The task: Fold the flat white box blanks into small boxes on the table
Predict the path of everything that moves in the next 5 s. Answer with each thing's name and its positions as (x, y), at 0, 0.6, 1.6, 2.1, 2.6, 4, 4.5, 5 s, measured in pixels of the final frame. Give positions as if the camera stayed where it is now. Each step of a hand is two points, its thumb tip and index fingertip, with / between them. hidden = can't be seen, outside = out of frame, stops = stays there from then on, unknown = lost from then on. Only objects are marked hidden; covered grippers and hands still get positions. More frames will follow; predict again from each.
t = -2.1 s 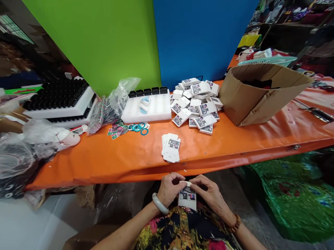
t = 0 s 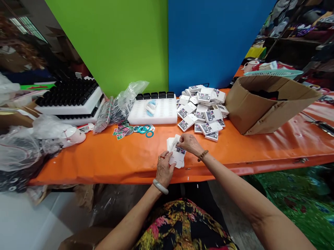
white printed paper box: (178, 152) (185, 168) (183, 178) (192, 199) (192, 201) (204, 129) (199, 109) (199, 109)
left hand: (172, 161)/(173, 152) (184, 165)/(181, 154) (181, 171)/(176, 160) (188, 188)/(189, 192) (190, 185)/(189, 186) (177, 164)/(177, 158) (173, 164)/(175, 159) (172, 160)/(171, 148)
right hand: (180, 144)/(181, 143) (184, 158)/(190, 158) (189, 179)/(191, 166) (196, 192)/(199, 198) (195, 187)/(196, 191) (212, 138)/(214, 135) (175, 146)/(174, 143) (179, 144)/(179, 143)

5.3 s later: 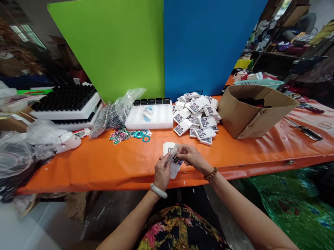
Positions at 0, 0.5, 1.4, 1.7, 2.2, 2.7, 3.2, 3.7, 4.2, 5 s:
white printed paper box: (175, 162) (183, 178) (183, 190) (188, 201) (189, 201) (189, 203) (189, 208) (189, 204) (214, 103) (214, 103)
white printed paper box: (170, 149) (170, 149) (170, 149) (170, 149) (170, 149) (170, 149) (170, 149) (170, 149) (172, 156) (171, 161)
left hand: (170, 159)/(171, 152) (184, 170)/(185, 165) (181, 184)/(179, 174) (186, 194)/(185, 194) (188, 187)/(186, 187) (188, 191)/(187, 190) (189, 200)/(187, 198) (185, 188)/(185, 188) (172, 171)/(174, 167) (167, 159)/(170, 154)
right hand: (177, 155)/(182, 154) (178, 164)/(182, 164) (187, 187)/(188, 174) (191, 198)/(193, 200) (190, 188)/(192, 190) (191, 190)/(191, 194) (191, 196)/(191, 199) (190, 190)/(191, 191) (177, 141)/(178, 139) (177, 153)/(179, 152)

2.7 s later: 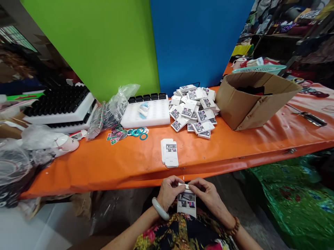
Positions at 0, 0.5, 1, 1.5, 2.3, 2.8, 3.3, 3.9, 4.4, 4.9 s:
white printed paper box: (186, 200) (187, 205) (187, 201) (209, 95) stops
white printed paper box: (171, 153) (171, 153) (171, 153) (171, 153) (172, 158) (176, 166) (177, 177) (176, 175) (187, 196) (187, 191)
left hand: (186, 188)/(185, 186) (187, 196)/(185, 194) (183, 185)/(183, 184) (170, 168)/(172, 164) (164, 157)/(167, 151) (175, 162)/(172, 153) (175, 165)/(179, 164) (174, 169)/(171, 159) (184, 189)/(186, 184) (185, 180)/(182, 170)
right hand: (189, 186)/(189, 190) (189, 192)/(189, 195) (188, 187)/(189, 187) (173, 138)/(174, 135) (174, 150)/(176, 148) (175, 157)/(180, 158) (175, 159)/(178, 156) (181, 180)/(182, 172) (190, 196)/(190, 187) (191, 181)/(192, 174)

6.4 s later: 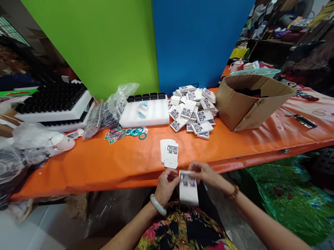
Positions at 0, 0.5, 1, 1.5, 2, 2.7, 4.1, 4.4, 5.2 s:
white printed paper box: (172, 155) (171, 155) (171, 154) (178, 165) (183, 174) (177, 172) (183, 202) (184, 199) (183, 203)
left hand: (179, 177)/(178, 175) (168, 164)/(168, 158) (168, 164)/(167, 156) (170, 160)/(174, 152) (181, 168)/(181, 163) (174, 165)/(173, 165) (182, 188)/(181, 189) (183, 185)/(182, 187) (184, 189)/(181, 190)
right hand: (188, 171)/(192, 170) (173, 141)/(173, 140) (171, 147)/(172, 144) (179, 156)/(183, 155) (180, 163)/(185, 163) (181, 177)/(182, 177) (186, 190)/(185, 194) (185, 187)/(186, 189) (183, 193)/(186, 193)

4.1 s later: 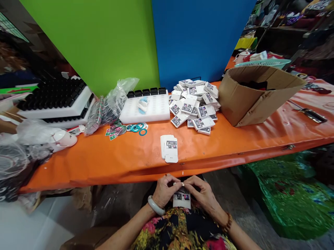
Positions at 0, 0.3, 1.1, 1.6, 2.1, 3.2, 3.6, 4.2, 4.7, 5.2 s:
white printed paper box: (182, 197) (183, 194) (182, 197) (201, 72) (191, 82) hidden hidden hidden hidden hidden
white printed paper box: (172, 149) (172, 149) (172, 149) (172, 149) (170, 150) (178, 169) (178, 177) (177, 172) (182, 193) (183, 193)
left hand: (182, 183)/(181, 184) (182, 181)/(181, 183) (183, 184)/(180, 185) (170, 162)/(171, 155) (170, 170)/(173, 158) (178, 164)/(174, 152) (178, 163)/(182, 164) (176, 166)/(173, 156) (180, 184)/(181, 185) (182, 178)/(181, 175)
right hand: (186, 185)/(185, 189) (184, 182)/(185, 185) (182, 188)/(185, 188) (187, 110)/(189, 108) (168, 143)/(168, 139) (177, 158)/(182, 159) (178, 159)/(179, 157) (182, 175)/(184, 167) (186, 187)/(186, 186) (185, 180)/(186, 179)

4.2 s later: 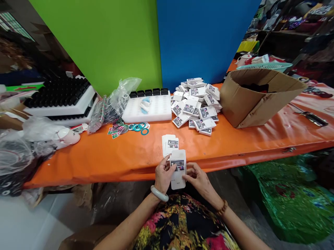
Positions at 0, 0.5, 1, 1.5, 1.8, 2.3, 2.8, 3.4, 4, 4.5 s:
white printed paper box: (178, 170) (183, 191) (184, 191) (183, 193) (183, 195) (184, 177) hidden hidden hidden hidden
white printed paper box: (173, 145) (173, 145) (173, 145) (173, 145) (173, 145) (173, 145) (171, 148) (172, 148) (178, 168) (183, 171)
left hand: (177, 165)/(174, 155) (181, 183)/(181, 184) (183, 177)/(182, 174) (182, 179)/(181, 180) (182, 182)/(180, 184) (176, 171)/(175, 168) (171, 167)/(172, 157) (171, 168)/(173, 158) (175, 159)/(177, 151) (182, 164)/(185, 161)
right hand: (183, 174)/(184, 166) (187, 185)/(187, 185) (185, 178)/(187, 178) (185, 181)/(186, 183) (185, 182)/(186, 186) (184, 163)/(188, 162) (173, 136)/(173, 134) (172, 142)/(172, 139) (179, 158)/(183, 159) (179, 161)/(179, 162)

